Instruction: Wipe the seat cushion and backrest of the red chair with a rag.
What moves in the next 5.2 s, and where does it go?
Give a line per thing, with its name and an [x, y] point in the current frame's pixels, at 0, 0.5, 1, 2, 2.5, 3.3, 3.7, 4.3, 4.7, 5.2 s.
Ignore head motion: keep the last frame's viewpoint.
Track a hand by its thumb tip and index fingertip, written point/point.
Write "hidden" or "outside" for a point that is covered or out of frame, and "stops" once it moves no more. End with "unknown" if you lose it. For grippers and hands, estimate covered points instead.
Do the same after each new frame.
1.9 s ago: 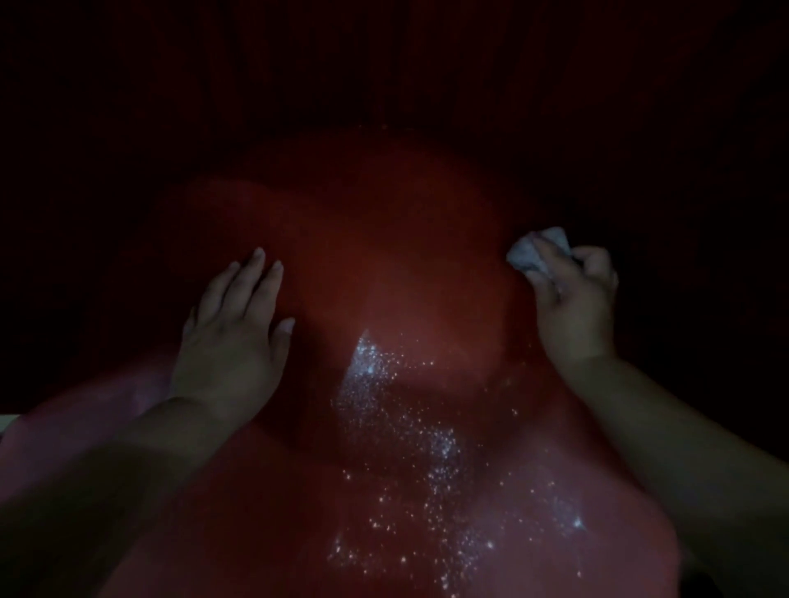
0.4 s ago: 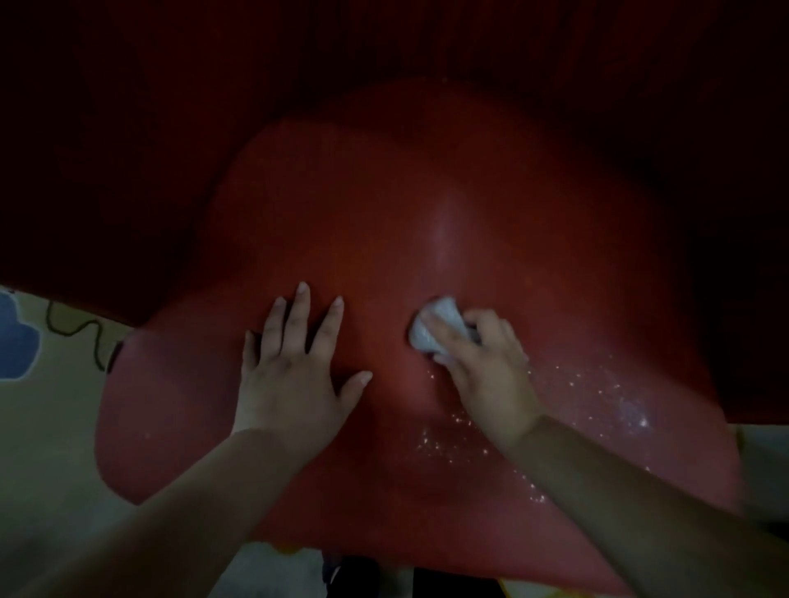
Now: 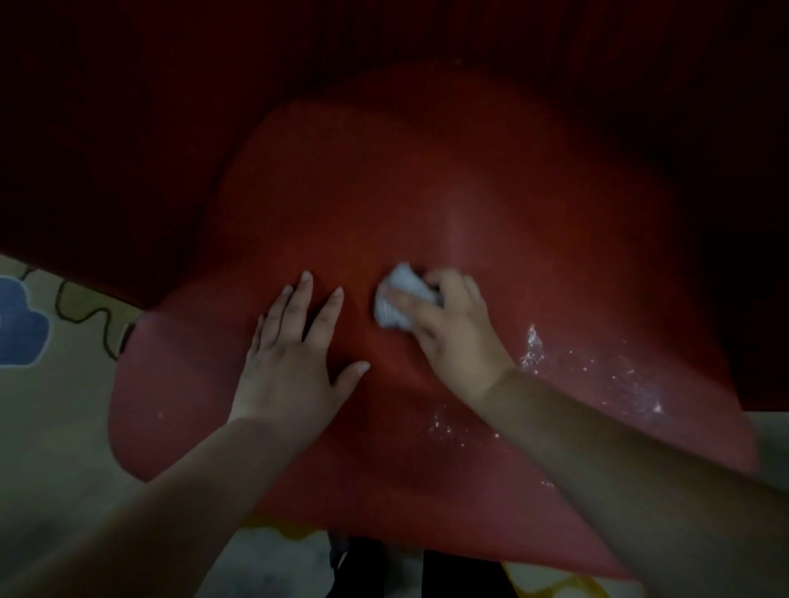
gray rag: [402, 297] [401, 324] [453, 398] [507, 362] [542, 407] [592, 363] [630, 387] [609, 438] [605, 403] [611, 364]
left hand: [367, 362]/[335, 285] [354, 367]/[314, 290] [375, 379]/[340, 300] [378, 378]/[343, 310] [426, 367]/[399, 303] [468, 354]/[452, 291] [475, 344]/[455, 284] [469, 339]/[452, 284] [476, 340]/[457, 284] [480, 342]/[458, 283]
right hand: [416, 317]/[389, 286] [410, 340]/[383, 313] [472, 414]/[435, 387] [508, 384]/[500, 347] [544, 424]/[534, 391] [594, 380]/[590, 345] [631, 406]/[631, 368] [611, 458]/[608, 419] [603, 424]/[611, 382] [610, 386]/[614, 344]

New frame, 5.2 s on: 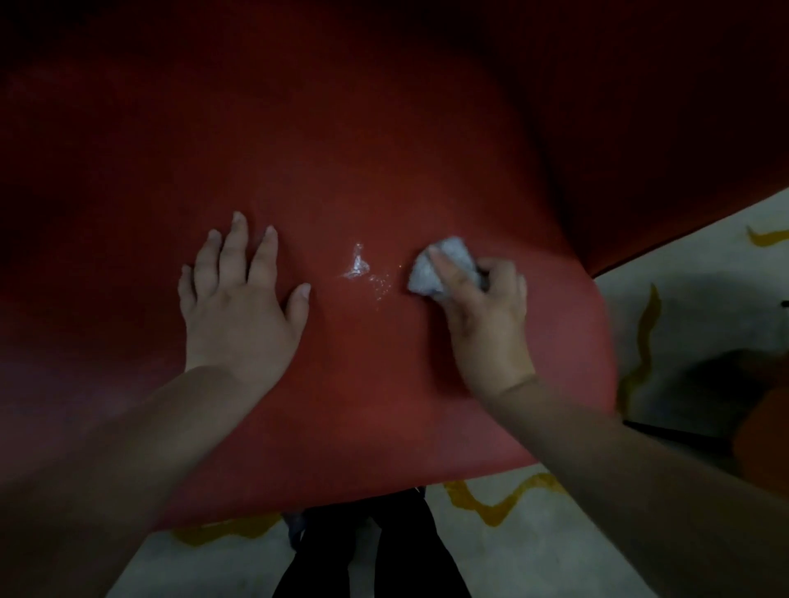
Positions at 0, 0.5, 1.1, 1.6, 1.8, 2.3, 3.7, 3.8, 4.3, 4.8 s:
gray rag: [441, 268] [418, 257] [378, 181] [337, 239] [346, 352] [327, 286] hidden hidden hidden hidden
left hand: [304, 285]/[264, 229] [275, 290]/[254, 232] [255, 308]/[230, 248] [249, 311]/[223, 253] [245, 320]/[220, 260] [226, 321]/[197, 264] unknown
right hand: [448, 290]/[437, 246] [428, 277]/[407, 237] [373, 193]/[375, 155] [338, 254]/[327, 222] [358, 360]/[325, 337] [344, 298]/[315, 270] unknown

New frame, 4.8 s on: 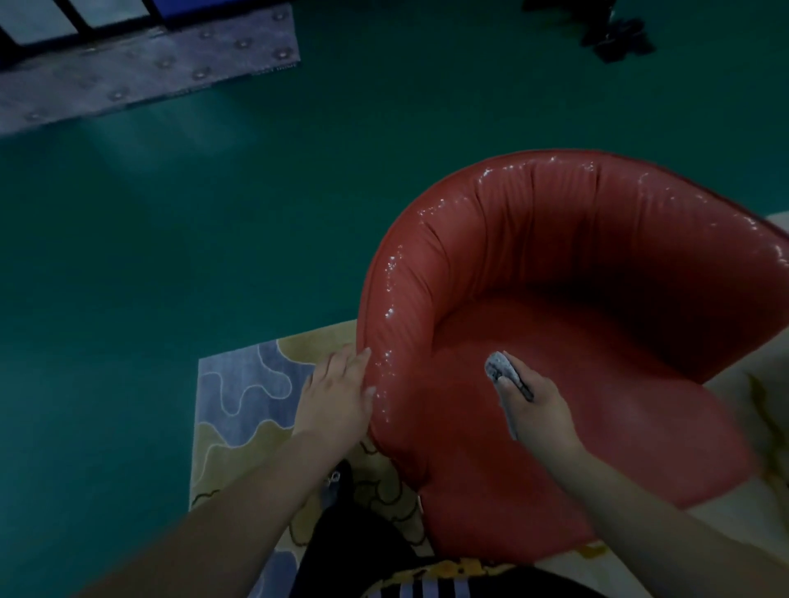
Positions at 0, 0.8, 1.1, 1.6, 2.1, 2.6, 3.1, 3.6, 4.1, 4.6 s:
gray rag: [504, 372] [444, 411] [409, 412] [400, 409] [391, 380] [394, 338] [392, 336] [392, 324] [397, 293] [401, 262]
left hand: [372, 381]/[363, 342] [374, 350]/[377, 299] [372, 353]/[378, 299] [371, 353]/[378, 301] [369, 346]/[375, 298] [368, 341]/[371, 278] [367, 334]/[370, 273] [372, 307]/[374, 247] [371, 282]/[388, 222] [373, 276]/[397, 219]
right hand: [502, 379]/[496, 352] [436, 416]/[455, 396] [399, 420]/[418, 399] [393, 418]/[407, 393] [382, 392]/[392, 365] [383, 346]/[393, 325] [381, 348]/[388, 323] [381, 334]/[386, 309] [386, 304]/[392, 280] [396, 269]/[398, 250]

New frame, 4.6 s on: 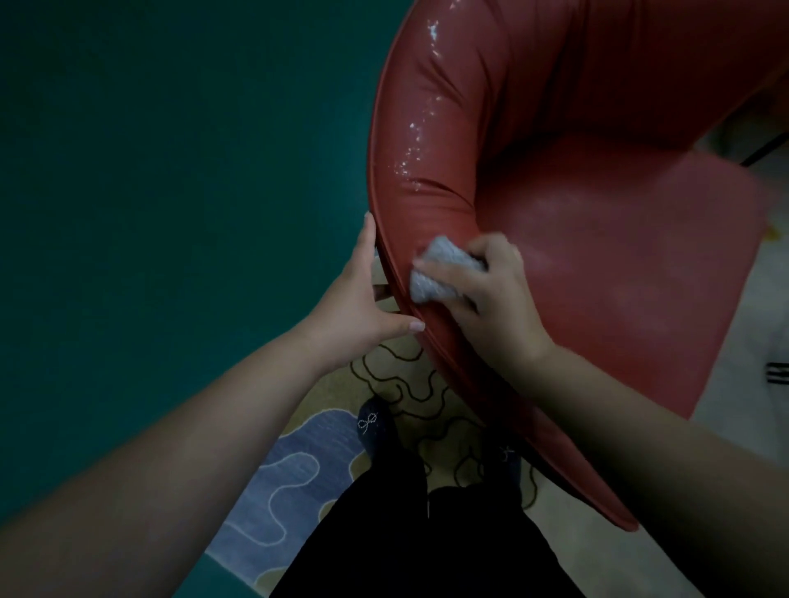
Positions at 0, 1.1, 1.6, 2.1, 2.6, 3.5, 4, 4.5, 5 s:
gray rag: [443, 270] [423, 186] [412, 172] [398, 168] [427, 99] [444, 17] outside outside outside
left hand: [424, 326]/[372, 208] [420, 289]/[369, 184] [416, 258]/[369, 163] [409, 240]/[365, 155] [400, 173]/[372, 98] [393, 45]/[400, 25] [409, 25]/[425, 2] outside outside
right hand: [442, 287]/[422, 257] [409, 206]/[406, 171] [403, 194]/[392, 159] [394, 188]/[377, 168] [420, 115]/[410, 81] [438, 34]/outside outside outside outside

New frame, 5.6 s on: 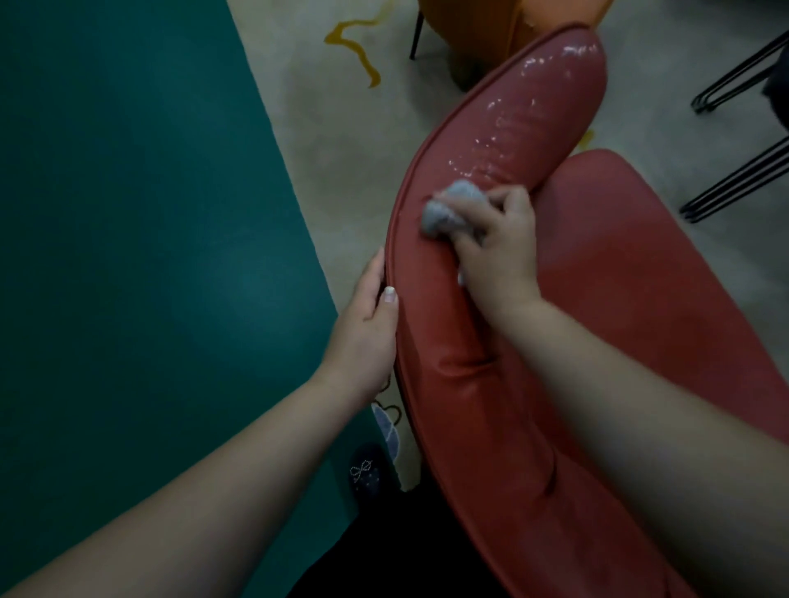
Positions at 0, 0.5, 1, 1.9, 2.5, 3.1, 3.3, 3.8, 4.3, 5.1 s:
gray rag: [452, 211] [455, 192] [430, 182] [494, 162] [504, 153] [528, 70] [512, 104] [579, 83] [594, 39] [555, 42]
left hand: [391, 288]/[388, 243] [389, 226]/[391, 193] [378, 184]/[393, 164] [455, 113]/[462, 90] [458, 117]/[462, 88] [462, 109]/[461, 83] [464, 112]/[463, 80] [468, 107]/[465, 78] stops
right hand: [448, 221]/[439, 191] [448, 201]/[440, 171] [424, 200]/[410, 175] [479, 174]/[485, 138] [484, 168]/[494, 128] [517, 79]/[523, 51] [494, 113]/[505, 79] [575, 78]/[595, 55] [588, 44]/[594, 21] [551, 46]/[553, 15]

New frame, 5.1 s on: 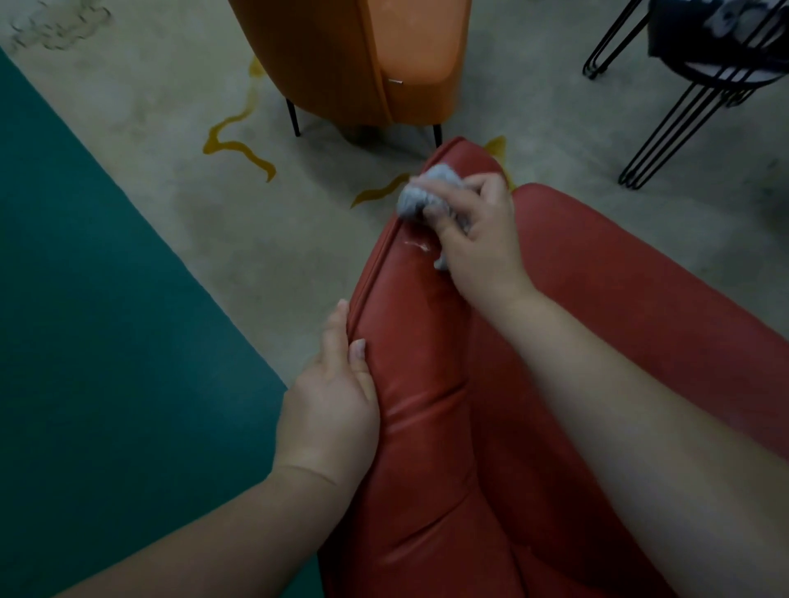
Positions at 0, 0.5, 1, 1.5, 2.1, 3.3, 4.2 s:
gray rag: [430, 196] [448, 203] [453, 205] [431, 233] [437, 363] [157, 271] [269, 10]
left hand: [358, 341]/[341, 286] [361, 340]/[344, 287] [356, 339]/[341, 288] [350, 341]/[337, 294] [354, 335]/[339, 295] outside [117, 5]/outside
right hand: [427, 201]/[414, 169] [440, 210]/[441, 180] [447, 215]/[451, 179] [430, 249]/[426, 211] [425, 385]/[416, 344] [143, 260]/[161, 213] outside

